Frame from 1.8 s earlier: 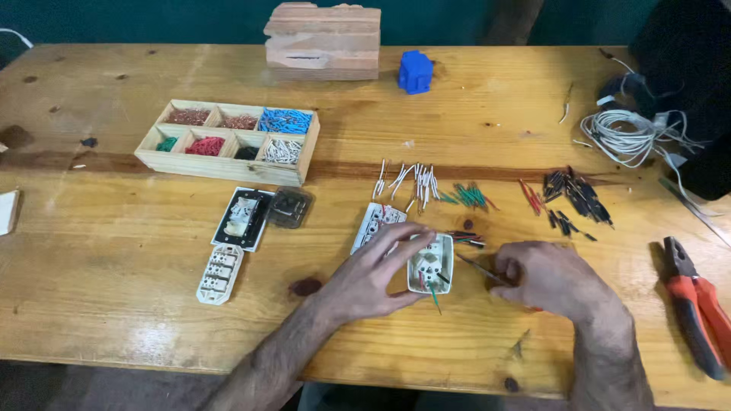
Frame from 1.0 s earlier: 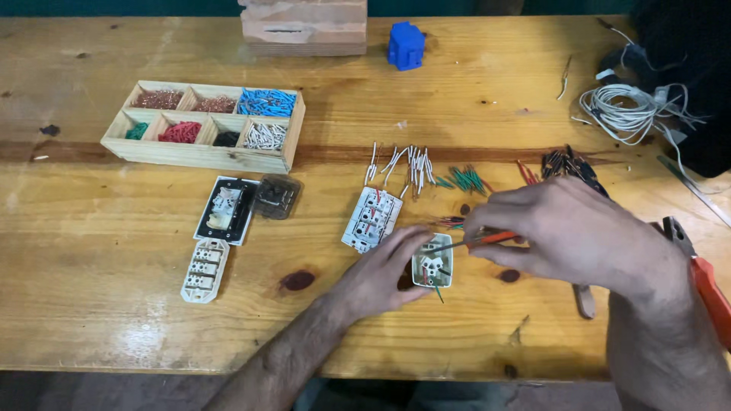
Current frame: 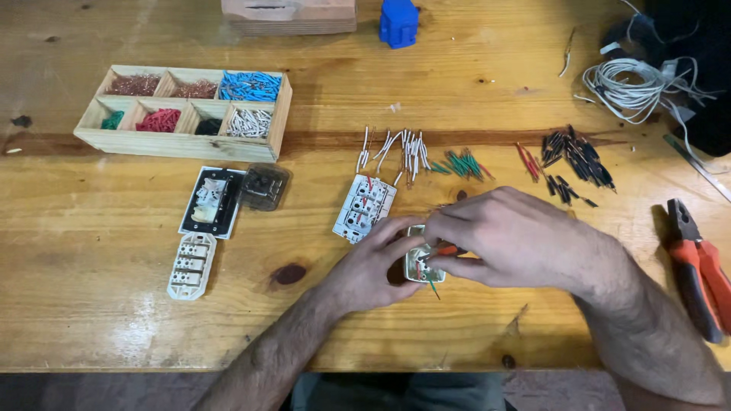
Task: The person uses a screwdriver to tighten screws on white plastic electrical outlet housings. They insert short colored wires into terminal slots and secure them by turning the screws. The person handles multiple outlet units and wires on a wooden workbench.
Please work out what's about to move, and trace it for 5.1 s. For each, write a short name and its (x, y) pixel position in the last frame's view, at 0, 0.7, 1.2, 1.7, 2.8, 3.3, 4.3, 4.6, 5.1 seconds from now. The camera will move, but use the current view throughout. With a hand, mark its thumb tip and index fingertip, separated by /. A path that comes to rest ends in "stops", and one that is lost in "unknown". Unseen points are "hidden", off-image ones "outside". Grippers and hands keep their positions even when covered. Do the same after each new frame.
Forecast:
right hand: (433, 268)/(426, 240) (421, 256)/(434, 233) (430, 242)/(409, 225) (418, 229)/(453, 201) (428, 264)/(412, 240) (434, 266)/(440, 249) (492, 287)/(416, 249) (434, 264)/(454, 232) (426, 264)/(431, 255)

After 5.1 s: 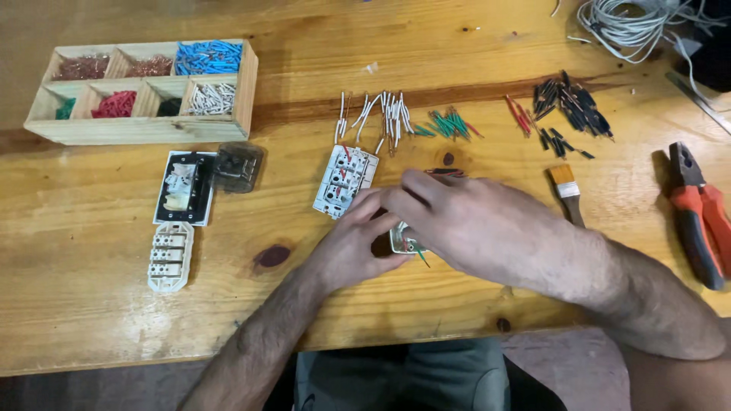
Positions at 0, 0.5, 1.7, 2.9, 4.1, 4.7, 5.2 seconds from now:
orange-handled screwdriver: hidden hidden hidden (436, 220) (429, 222) (435, 217) (498, 152)
right hand: (408, 235)/(413, 224) (397, 226)/(439, 183) (463, 230)/(403, 222) (438, 231)/(432, 198) (438, 237)/(438, 219) (455, 220)/(448, 207) (501, 158)/(535, 149)

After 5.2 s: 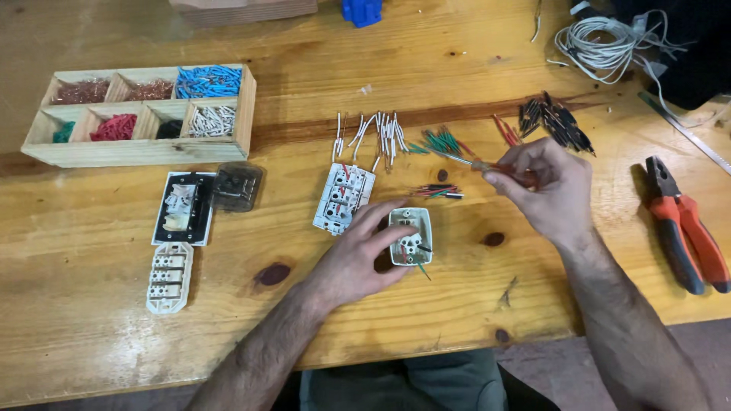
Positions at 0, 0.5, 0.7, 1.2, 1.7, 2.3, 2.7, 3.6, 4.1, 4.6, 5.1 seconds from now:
orange-handled screwdriver: (489, 169) (482, 179) (477, 178) stops
short green wire: (423, 269) (423, 269) (423, 269) hidden hidden (430, 254) (428, 254) (417, 231) stops
left hand: (409, 268)/(417, 232) (408, 269)/(416, 231) (409, 269)/(416, 232) (417, 270)/(410, 232) (424, 273)/(413, 230) (420, 271)/(416, 231) (419, 270)/(416, 232) (411, 242)/(411, 223) (402, 233)/(410, 226) (402, 231)/(410, 227) (399, 228)/(400, 230)
right hand: (492, 174)/(523, 165) (484, 189)/(496, 180) (484, 186)/(489, 175) (424, 287)/(403, 260) (423, 263)/(423, 255) (427, 262)/(432, 262) (427, 262)/(431, 264) (424, 236)/(425, 229) (425, 229)/(427, 226) stops

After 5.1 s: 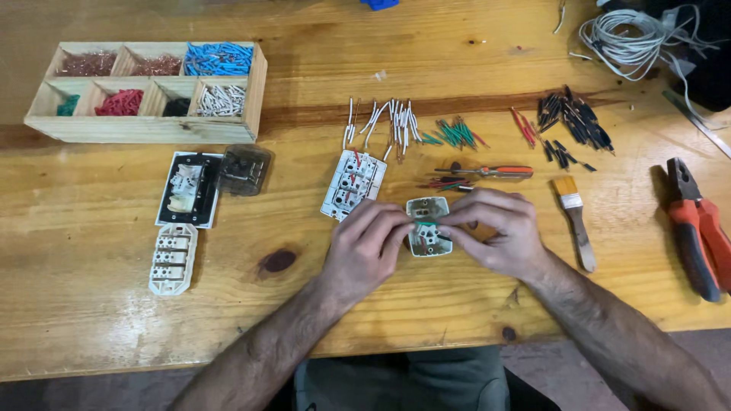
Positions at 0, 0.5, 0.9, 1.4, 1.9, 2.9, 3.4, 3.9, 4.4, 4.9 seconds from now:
orange-handled screwdriver: (489, 171) (489, 171) (489, 171) (489, 171) (489, 171) (490, 221) (440, 221) (442, 221) hidden hidden
short green wire: (426, 224) (429, 228) (444, 183) (458, 141) hidden hidden hidden hidden hidden hidden
left hand: (410, 220)/(411, 222) (411, 228)/(411, 228) (413, 228)/(414, 227) (417, 238)/(420, 232) (419, 256)/(425, 226) (427, 259)/(426, 224) (429, 255)/(430, 215) (430, 255)/(432, 218) (429, 256)/(428, 222) (429, 256)/(418, 236)
right hand: (436, 223)/(439, 223) (442, 223)/(446, 225) (469, 160)/(476, 161) (468, 145)/(469, 143) (483, 187)/(482, 167) (479, 230)/(481, 202) (429, 241)/(425, 215) (428, 242)/(423, 218) (421, 241)/(400, 214) (445, 237)/(412, 244)

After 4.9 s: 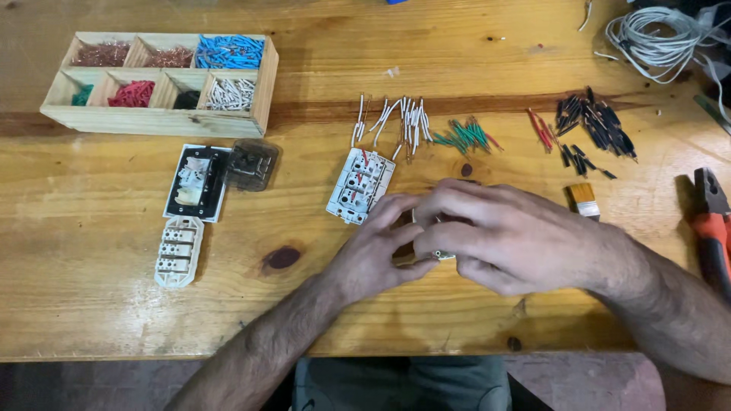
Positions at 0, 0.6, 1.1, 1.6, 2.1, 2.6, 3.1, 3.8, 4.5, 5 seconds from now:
orange-handled screwdriver: hidden hidden (482, 219) (513, 253) (486, 269) stops
short red wire: hidden hidden hidden hidden (442, 257) hidden hidden (439, 262) (444, 273) (447, 278)
left hand: (438, 259)/(428, 239) (438, 259)/(441, 224) (437, 261)/(441, 222) (436, 274)/(434, 225) (436, 269)/(435, 212) (435, 265)/(428, 221) (433, 259)/(424, 221) (436, 255)/(425, 252) (440, 264)/(435, 260) (435, 263)/(436, 260)
right hand: (455, 243)/(420, 249) (435, 250)/(398, 241) (501, 246)/(499, 216) (527, 248)/(544, 254) (456, 251)/(462, 249) (457, 249)/(462, 254) (475, 268)/(479, 266) (452, 261)/(462, 257) (449, 269)/(465, 274) (461, 277)/(465, 273)

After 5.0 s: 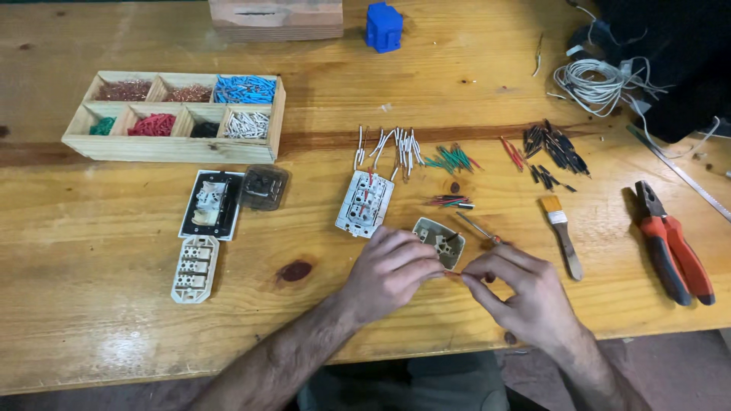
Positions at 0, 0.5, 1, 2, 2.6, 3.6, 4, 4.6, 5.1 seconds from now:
white outlet housing: (439, 242) (439, 242) (439, 242) (439, 242) (441, 244) (433, 257) (425, 252) (423, 249) (421, 247)
orange-handled screwdriver: (493, 239) (493, 239) (493, 239) (493, 239) (493, 239) (527, 247) (479, 258) (472, 254) (483, 230)
short red wire: (452, 274) (474, 255) (458, 206) (457, 221) stops
left hand: (439, 265)/(439, 263) (438, 259)/(440, 258) (440, 257)/(439, 255) (434, 255)/(434, 250) (438, 264)/(437, 240) (441, 277)/(430, 232) (433, 271)/(429, 213) (435, 262)/(426, 209) (434, 253)/(422, 204)
right hand: (462, 275)/(465, 272) (472, 256)/(470, 254) (465, 206)/(467, 201) (485, 175)/(493, 168) (483, 203)/(483, 198) (506, 257)/(503, 246) (433, 258)/(439, 249) (440, 246)/(448, 244) (460, 249)/(470, 232)

